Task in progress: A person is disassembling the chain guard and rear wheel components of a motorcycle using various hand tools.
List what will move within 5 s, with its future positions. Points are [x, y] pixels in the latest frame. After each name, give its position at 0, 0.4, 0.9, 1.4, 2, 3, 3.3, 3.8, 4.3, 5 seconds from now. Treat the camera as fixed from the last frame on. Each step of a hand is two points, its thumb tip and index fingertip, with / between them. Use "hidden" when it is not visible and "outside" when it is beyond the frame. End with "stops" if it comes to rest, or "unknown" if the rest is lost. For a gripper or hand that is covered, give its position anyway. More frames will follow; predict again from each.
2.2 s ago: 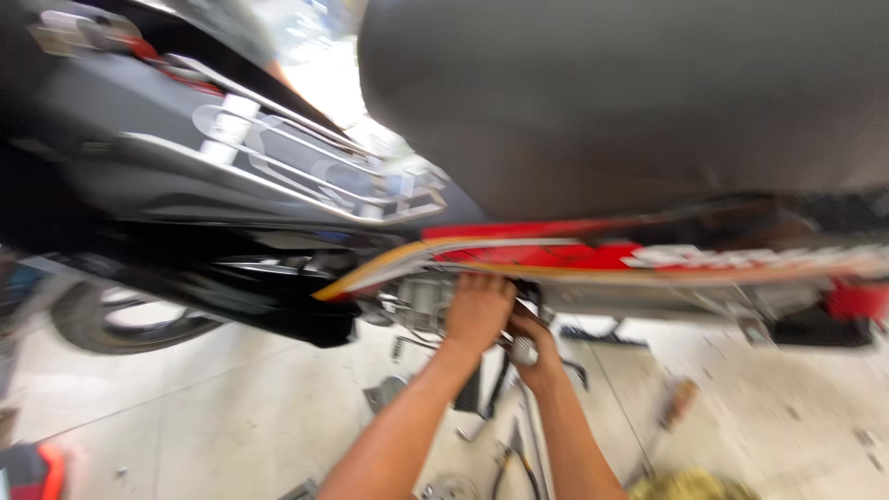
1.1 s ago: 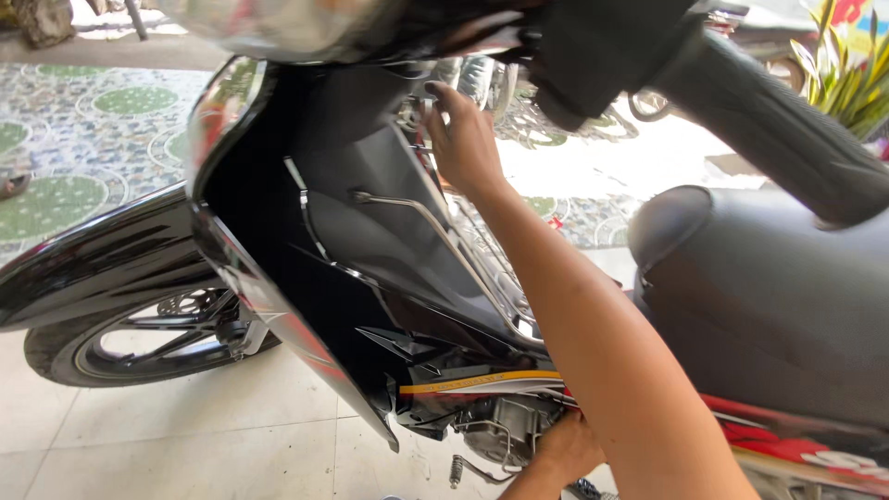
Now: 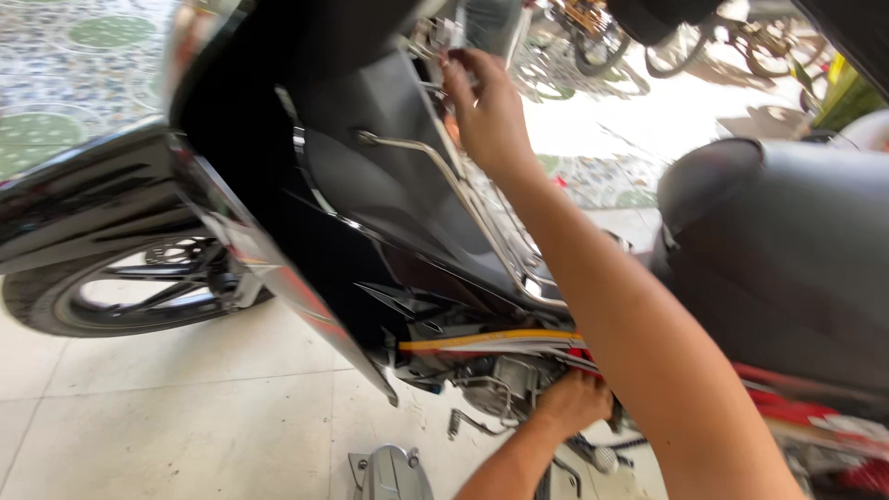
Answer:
black drive chain: [669, 461] [669, 461] [669, 461] [671, 464] [687, 460] [682, 455] [678, 453] [665, 449] [668, 448] [647, 438]
left hand: [595, 398]/[602, 396] [590, 393]/[593, 389] [604, 393]/[615, 384] [570, 390]/[582, 381] [591, 393]/[596, 386] [570, 390]/[570, 389] [581, 393]/[574, 397] [559, 396]/[556, 395] [566, 398]/[562, 397] [588, 397]/[583, 398]
right hand: [448, 69]/[449, 58] [632, 450]/[622, 445] [600, 431]/[589, 421] [589, 437]/[578, 421] [598, 427]/[586, 399] [599, 423]/[571, 397] [572, 425]/[565, 401] [569, 422]/[566, 396] [569, 420]/[568, 397] [665, 453]/[665, 439]

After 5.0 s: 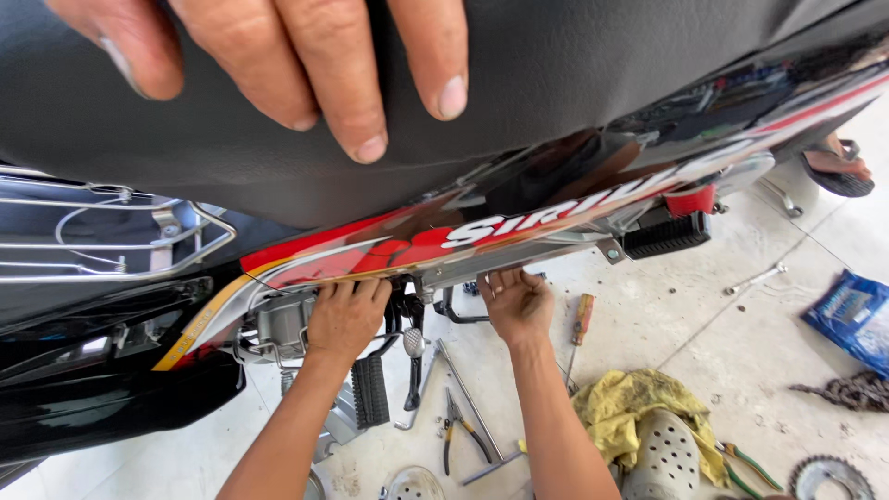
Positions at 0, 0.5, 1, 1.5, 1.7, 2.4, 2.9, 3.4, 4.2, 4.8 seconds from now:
black drive chain: [475, 287] [477, 287] [477, 288] [474, 287] [477, 286] [514, 291] [512, 292] [508, 287] [526, 280] [490, 285]
left hand: [378, 293]/[379, 294] [382, 282]/[383, 283] [381, 277]/[382, 281] [383, 274]/[381, 274] [396, 287]/[386, 286] [386, 294]/[371, 288] unknown
right hand: [522, 280]/[518, 266] [538, 273]/[538, 248] [536, 269]/[535, 246] [544, 273]/[534, 244] [555, 275]/[537, 250] [442, 318]/[440, 307] [391, 307]/[390, 310] [395, 304]/[397, 307] [472, 289]/[479, 280] [517, 278]/[526, 259]

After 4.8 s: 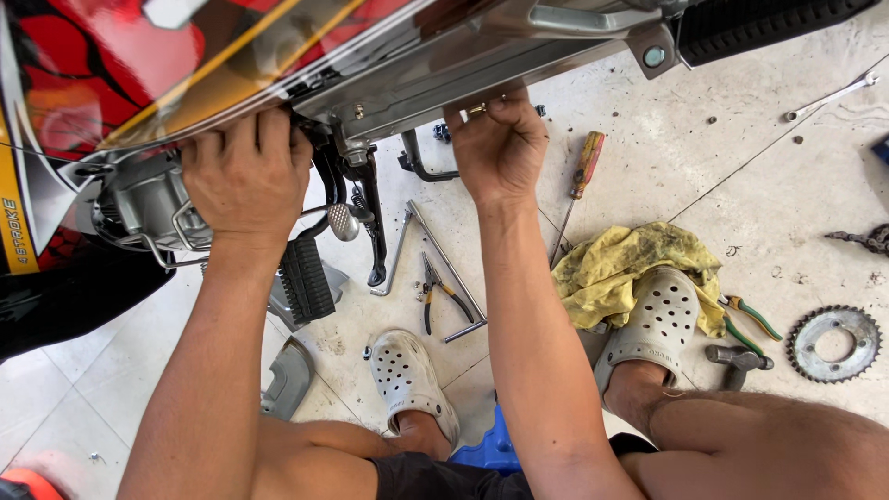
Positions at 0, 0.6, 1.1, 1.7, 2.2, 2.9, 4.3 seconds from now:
black drive chain: [447, 132] [489, 127] [490, 126] [489, 123] [491, 117] [451, 129] [453, 124]
left hand: [278, 131]/[276, 135] [277, 128]/[279, 143] [315, 124]/[281, 132] [279, 132]/[282, 133] [288, 146]/[284, 130] [348, 156]/[358, 165] [305, 143]/[314, 148]
right hand: [489, 117]/[503, 83] [324, 198]/[305, 168] [316, 175]/[313, 168] [319, 146]/[329, 141] [320, 137]/[325, 138] [526, 80]/[503, 81] [574, 59]/[557, 54]

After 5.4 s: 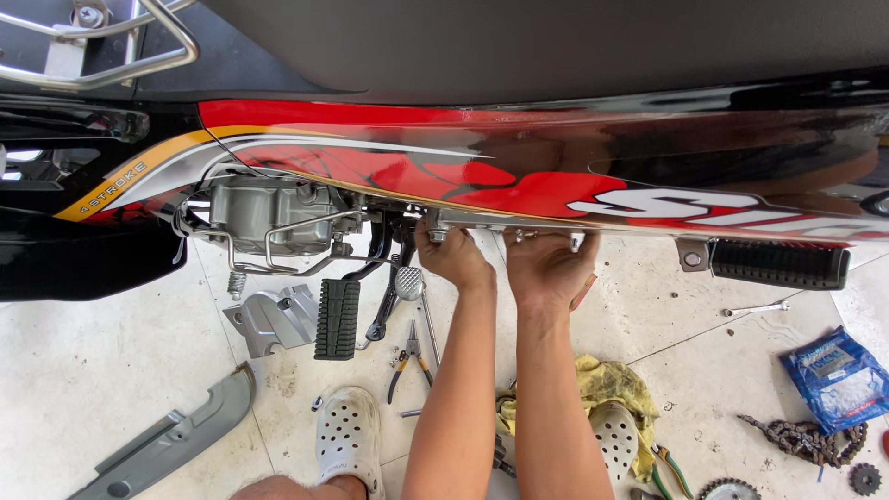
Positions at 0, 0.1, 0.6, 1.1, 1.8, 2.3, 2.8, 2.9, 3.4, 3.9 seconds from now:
black drive chain: [517, 235] [554, 241] [542, 237] [542, 237] [541, 237] [584, 259] [492, 232] [486, 225] [456, 243] [574, 251]
left hand: [459, 227]/[440, 219] [463, 234]/[454, 222] [440, 235]/[427, 241] [437, 221]/[428, 216] [461, 212]/[461, 221] [476, 212]/[477, 214] [525, 231]/[524, 237] [509, 237]/[503, 241] [478, 261]/[473, 263] [575, 243]/[560, 233]
right hand: [597, 228]/[567, 206] [579, 230]/[550, 219] [618, 231]/[608, 227] [629, 227]/[615, 217] [529, 251]/[553, 221] [616, 231]/[612, 215] [581, 299]/[580, 272] [629, 349]/[621, 327] [549, 233]/[556, 213] [581, 257]/[579, 247]

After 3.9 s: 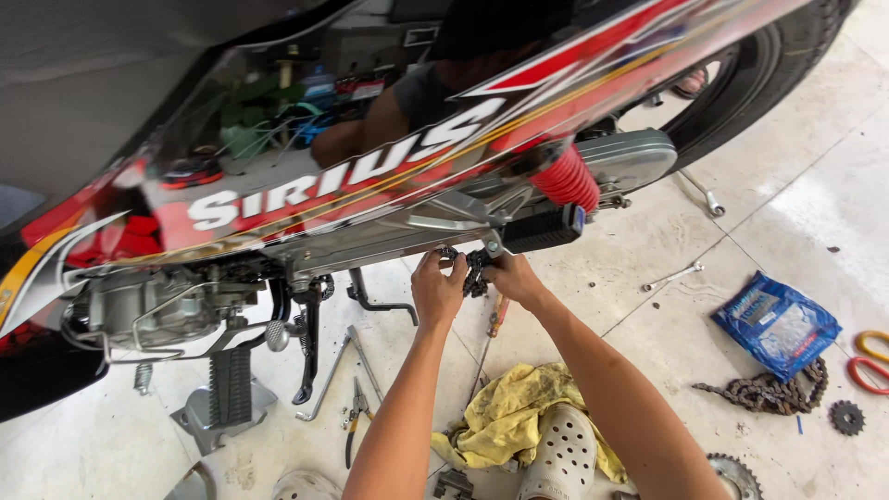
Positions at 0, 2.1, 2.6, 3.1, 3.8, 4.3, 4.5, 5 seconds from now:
black drive chain: [469, 269] [354, 281] [365, 279] [359, 280] [347, 283] [362, 278] [352, 283] [341, 289]
motorcycle rear wheel: [694, 111] hidden hidden [636, 115] [620, 115] [617, 114] [616, 113] [655, 114]
left hand: [459, 262]/[448, 257] [489, 200]/[515, 194] [495, 193]/[532, 189] [517, 210]/[520, 229] [524, 210]/[536, 206] [493, 210]/[521, 198] [462, 241]/[482, 221] [469, 397]/[457, 372]

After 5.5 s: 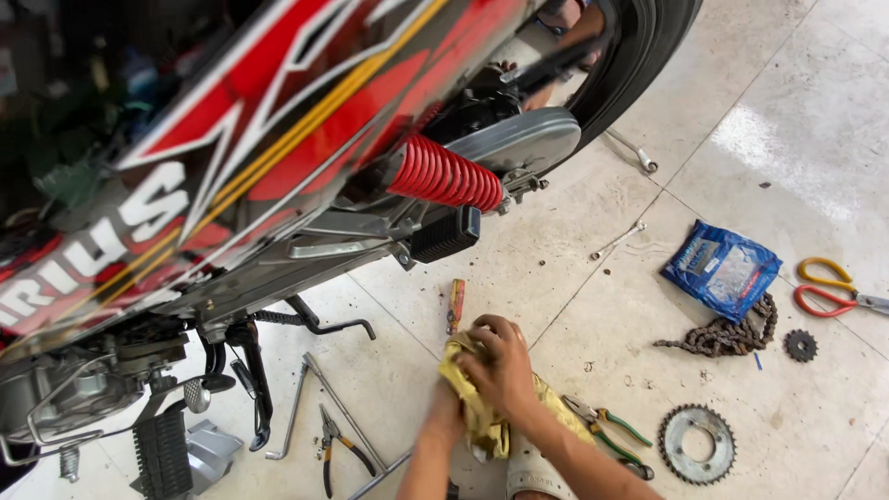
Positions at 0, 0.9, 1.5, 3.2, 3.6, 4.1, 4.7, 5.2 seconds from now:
black drive chain: [278, 318] [273, 309] [301, 297] [319, 300] [327, 282] hidden hidden [337, 280]
motorcycle rear wheel: [549, 81] [549, 81] [556, 72] [458, 130] [459, 116] [438, 108] [429, 112] [401, 117]
yellow rag: [486, 396] [537, 353] stops
left hand: [464, 359]/[472, 339] [296, 310]/[286, 312] [281, 299]/[292, 298] [371, 306]/[371, 311] [370, 287]/[370, 280] unknown
right hand: [467, 357]/[475, 339] [607, 192]/[660, 157] [627, 92]/[700, 12] outside outside/[632, 11] outside/[860, 54] [713, 20]/[687, 54] [542, 223]/[545, 214]

